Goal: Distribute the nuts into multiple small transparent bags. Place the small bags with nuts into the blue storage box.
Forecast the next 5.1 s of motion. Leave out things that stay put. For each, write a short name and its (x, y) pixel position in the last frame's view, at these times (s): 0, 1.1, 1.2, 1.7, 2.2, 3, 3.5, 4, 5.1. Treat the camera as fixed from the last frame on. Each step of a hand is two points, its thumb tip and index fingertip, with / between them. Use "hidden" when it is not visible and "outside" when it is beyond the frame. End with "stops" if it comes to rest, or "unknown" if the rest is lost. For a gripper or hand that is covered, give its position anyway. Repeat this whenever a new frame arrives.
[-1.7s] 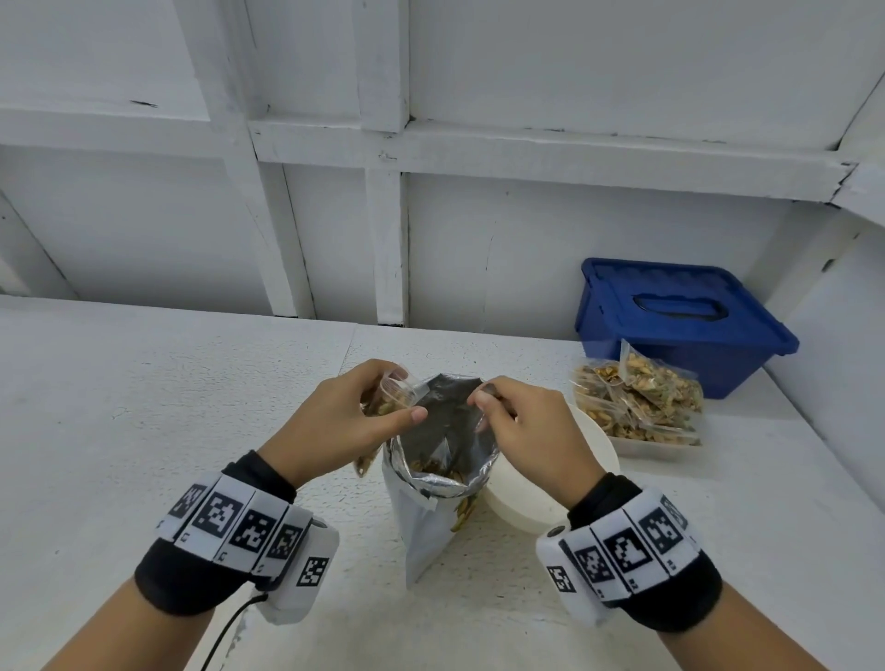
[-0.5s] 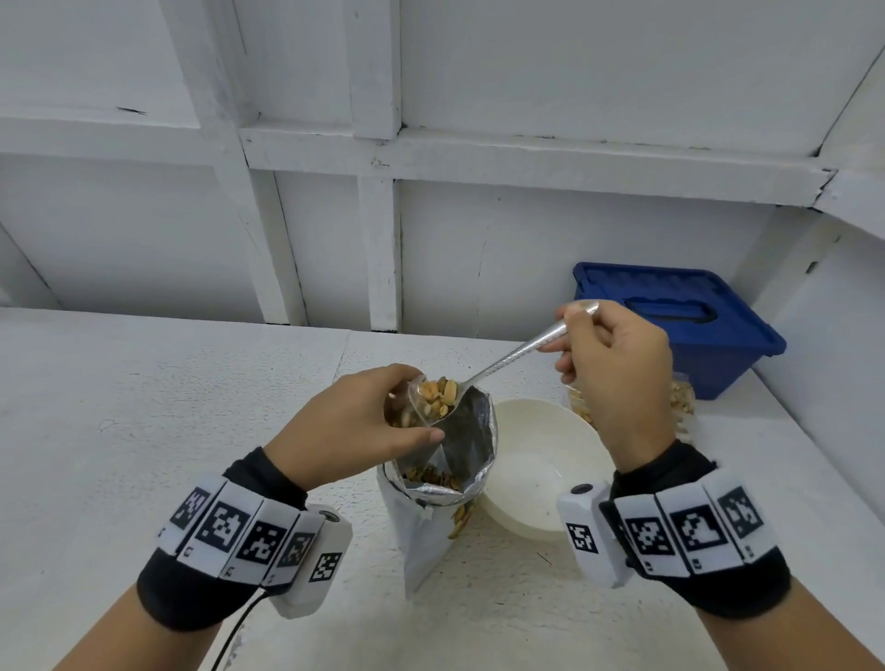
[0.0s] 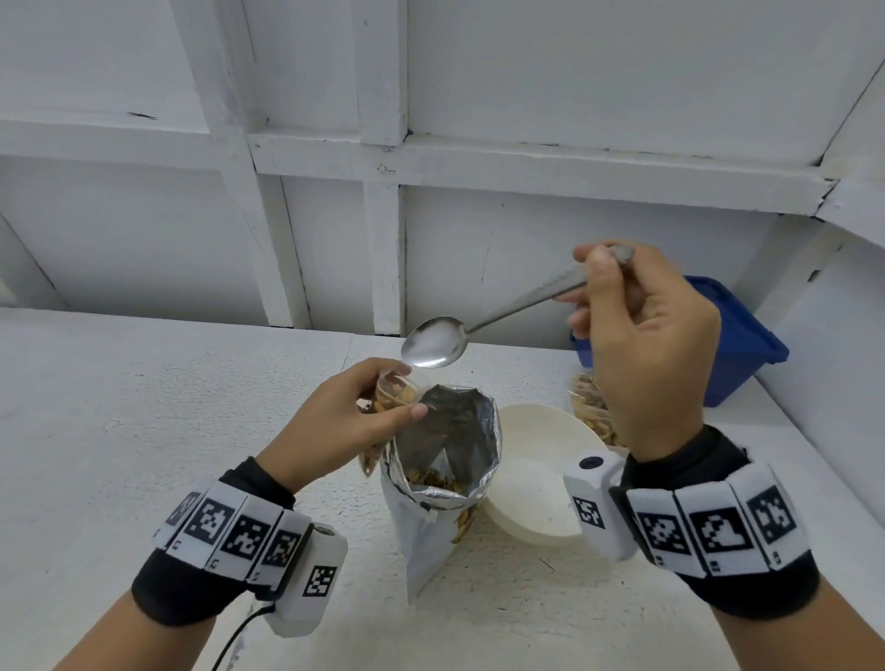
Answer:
white mixed nuts pouch: (438, 487) (438, 487) (438, 487) (438, 487) (438, 487) (438, 487) (438, 487) (426, 480) (422, 414)
metal spoon: (505, 311) (548, 477) stops
small clear bag of nuts: (389, 408) (443, 372) (453, 370) (483, 377) (541, 383) (675, 407) (672, 406) hidden hidden
left hand: (433, 409)/(417, 375) (475, 348)/(451, 328) (490, 349)/(461, 329) (470, 343)/(482, 334) (436, 355)/(444, 344) (358, 452)/(355, 424) (362, 465)/(357, 436) (360, 460)/(357, 442) (396, 392)/(398, 397)
right hand: (610, 249)/(583, 249) (573, 416)/(582, 401) (519, 404)/(524, 378) (490, 388)/(481, 368) (585, 349)/(572, 349) (672, 411)/(672, 399) (665, 407)/(670, 390) (429, 513)/(425, 476) (424, 388)/(441, 380)

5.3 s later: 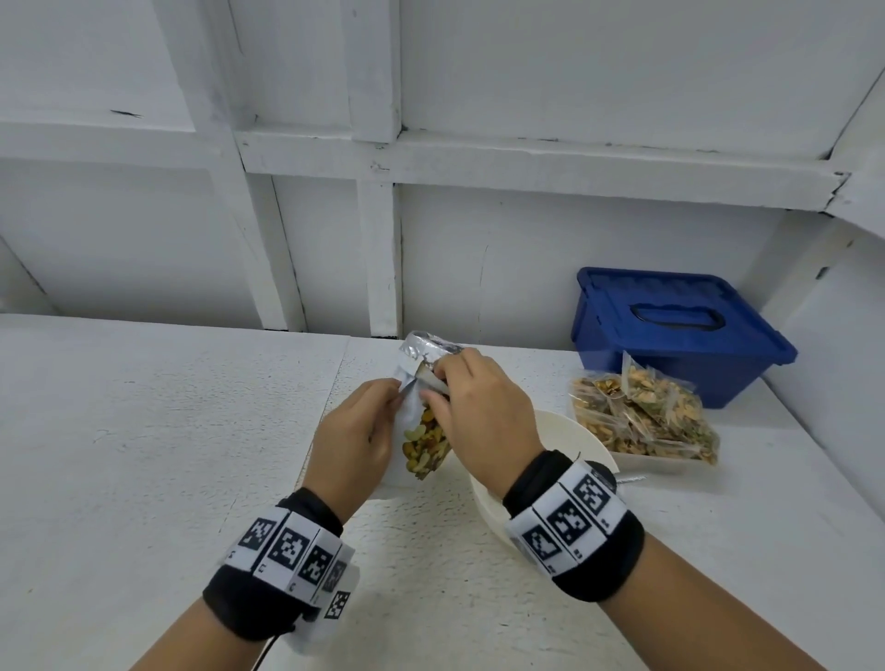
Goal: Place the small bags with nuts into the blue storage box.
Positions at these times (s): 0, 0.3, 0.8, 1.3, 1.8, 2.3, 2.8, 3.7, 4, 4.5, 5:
white mixed nuts pouch: (419, 422) (417, 425) (418, 413) (383, 344) (369, 442) (364, 441) (349, 407) (368, 417) (370, 417) (359, 424) (353, 414)
left hand: (396, 405)/(405, 399) (392, 413)/(398, 402) (352, 403)/(365, 395) (305, 318)/(303, 331) (387, 400)/(385, 380) (347, 387)/(346, 396) (301, 308)/(313, 316) (335, 374)/(331, 370) (335, 360)/(343, 360) (321, 305)/(319, 289) (278, 322)/(278, 340)
right hand: (419, 396)/(438, 383) (420, 375)/(443, 390) (449, 315)/(459, 336) (446, 360)/(437, 350) (380, 406)/(384, 415) (363, 421)/(376, 433) (353, 439)/(370, 458) (392, 419)/(416, 435) (399, 418)/(427, 437) (395, 435)/(397, 436) (403, 414)/(427, 430)

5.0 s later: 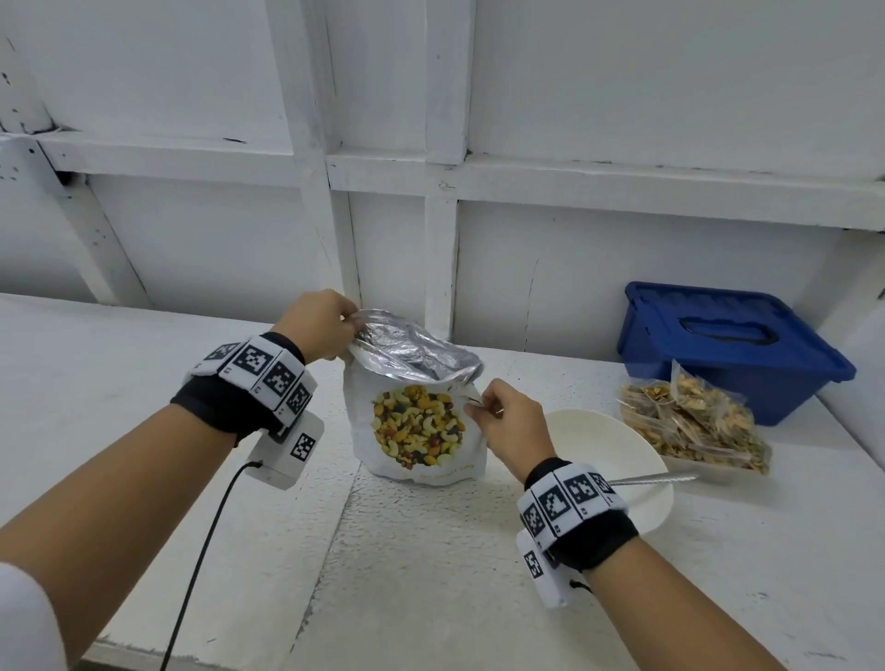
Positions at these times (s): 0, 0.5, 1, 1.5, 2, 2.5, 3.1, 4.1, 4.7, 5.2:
white mixed nuts pouch: (415, 404) (425, 402) (425, 414) (423, 414) (426, 418) (426, 405) (439, 413) (448, 407) stops
left hand: (362, 315)/(360, 331) (378, 378)/(371, 352) (391, 327)/(396, 285) (465, 321)/(463, 327) (443, 377)/(438, 331) (380, 353)/(368, 341) (368, 353)/(374, 355) (374, 327)/(375, 332) (397, 337)/(394, 335) (413, 339)/(412, 335)
right hand: (464, 402)/(487, 416) (479, 380)/(479, 372) (473, 388)/(483, 375) (463, 393)/(470, 398) (473, 406)/(482, 405) (491, 381)/(493, 405) (512, 371)/(505, 370) (520, 336)/(520, 339) (513, 339)/(510, 342) (496, 334)/(493, 338)

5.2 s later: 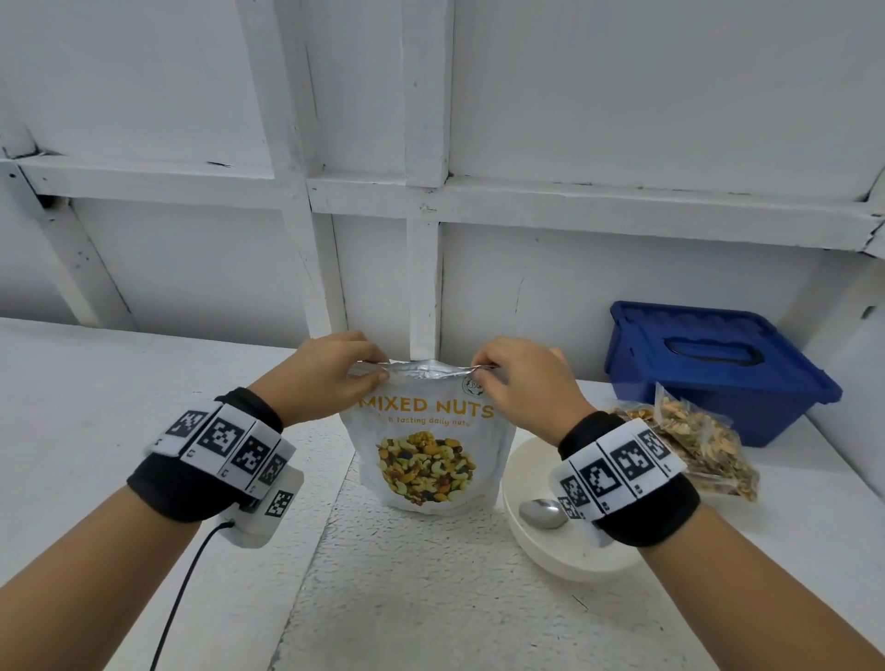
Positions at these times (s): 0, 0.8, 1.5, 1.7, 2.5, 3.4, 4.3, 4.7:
white mixed nuts pouch: (427, 437) (426, 438) (426, 439) (428, 440) (427, 440) (428, 433) (438, 421) (414, 332)
metal spoon: (550, 513) (550, 513) (550, 513) (550, 513) (550, 513) (550, 513) (593, 512) (544, 477)
white bowl: (564, 508) (564, 508) (564, 508) (564, 508) (564, 508) (564, 508) (580, 505) (529, 469)
left hand: (387, 367)/(387, 362) (393, 368)/(394, 369) (395, 369)/(392, 376) (399, 372)/(396, 375) (394, 371)/(388, 377) (360, 360)/(359, 366) (372, 359)/(383, 357) (357, 284)/(359, 293)
right hand: (472, 361)/(470, 365) (442, 359)/(442, 367) (421, 363)/(422, 367) (422, 361)/(423, 367) (448, 364)/(449, 370) (475, 369)/(471, 372) (631, 543)/(629, 539) (582, 508)/(572, 494)

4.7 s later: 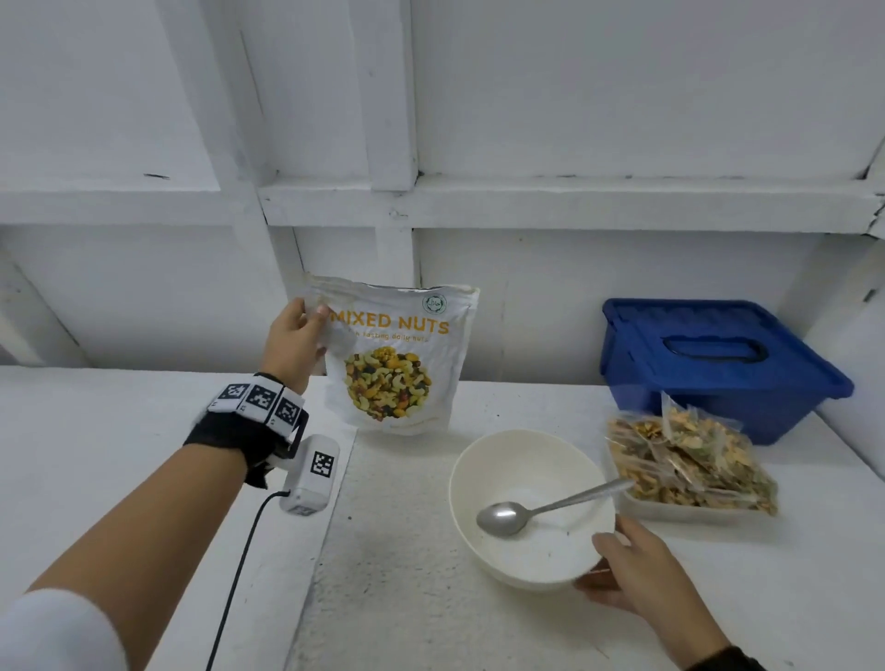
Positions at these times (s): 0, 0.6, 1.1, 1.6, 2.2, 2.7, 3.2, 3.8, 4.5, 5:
white mixed nuts pouch: (391, 356) (377, 332) stops
metal spoon: (548, 506) (391, 416) (406, 414) stops
white bowl: (532, 509) (376, 420) (366, 412) stops
blue storage box: (715, 393) (715, 393) (715, 393) (715, 393) (700, 393) (696, 363) (710, 290) (495, 559) (437, 610) (440, 629)
blue lid with black handle: (718, 347) (718, 347) (718, 347) (718, 347) (701, 349) (709, 334) (722, 257) (496, 461) (436, 566) (462, 554)
left hand: (323, 305)/(325, 316) (317, 301)/(326, 298) (316, 277)/(274, 252) (539, 294)/(535, 275) (655, 341)/(622, 338) (649, 335)/(623, 300) (616, 275)/(592, 228) (355, 476)/(359, 427) (314, 549)/(316, 484) (323, 547)/(326, 475)
right hand: (592, 539)/(579, 522) (428, 427)/(417, 417) (467, 393)/(468, 383) (783, 336)/(767, 327) (806, 351)/(807, 374) (846, 360)/(832, 366) outside (692, 525)/(669, 508) (571, 586)/(568, 560) (596, 567)/(587, 535)

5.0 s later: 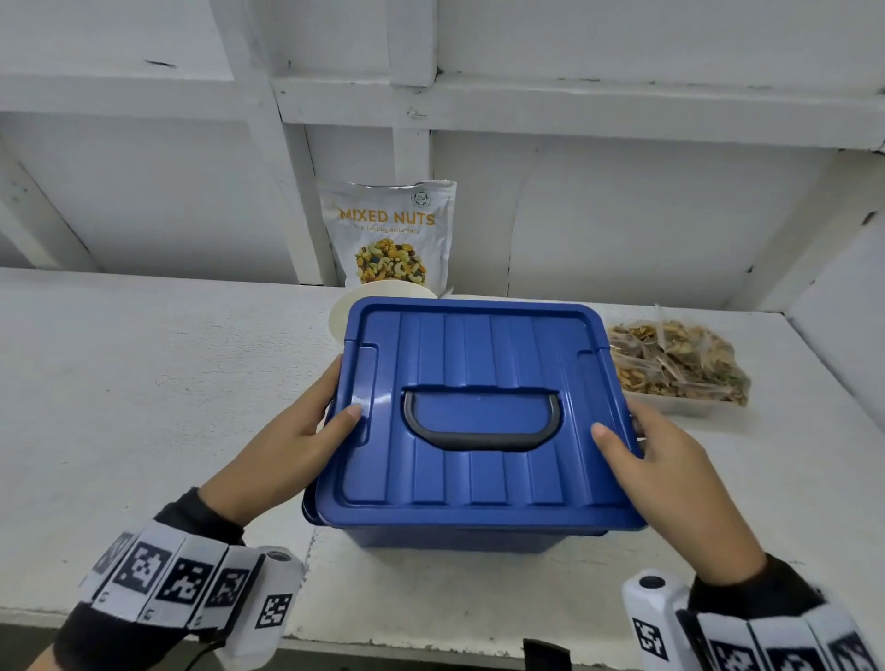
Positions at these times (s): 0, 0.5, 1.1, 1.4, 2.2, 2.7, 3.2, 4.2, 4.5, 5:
small clear bag of nuts: (682, 342) (682, 342) (682, 342) (682, 342) (682, 342) (673, 338) (686, 313) (540, 367) (534, 365) (534, 362)
blue storage box: (456, 477) (455, 472) (445, 466) (440, 445) (464, 454) (464, 454) (467, 455) (494, 449) stops
blue lid with black handle: (480, 412) (498, 429) (574, 437) (819, 492) (760, 528) (767, 521) stops
left hand: (363, 400)/(364, 340) (370, 387)/(368, 347) (349, 386)/(356, 340) (345, 388)/(358, 344) (365, 397)/(370, 356) (365, 397)/(370, 357) (371, 383)/(375, 347) (532, 325)/(541, 325) (526, 324)/(528, 331) (535, 324)/(537, 319)
right hand: (594, 420)/(588, 396) (582, 434)/(602, 385) (543, 538)/(533, 410) (737, 594)/(745, 464) (702, 608)/(665, 504) (665, 339)/(685, 330) (695, 300)/(690, 309) (580, 311)/(577, 321) (575, 315)/(569, 322) (570, 333)/(573, 338)

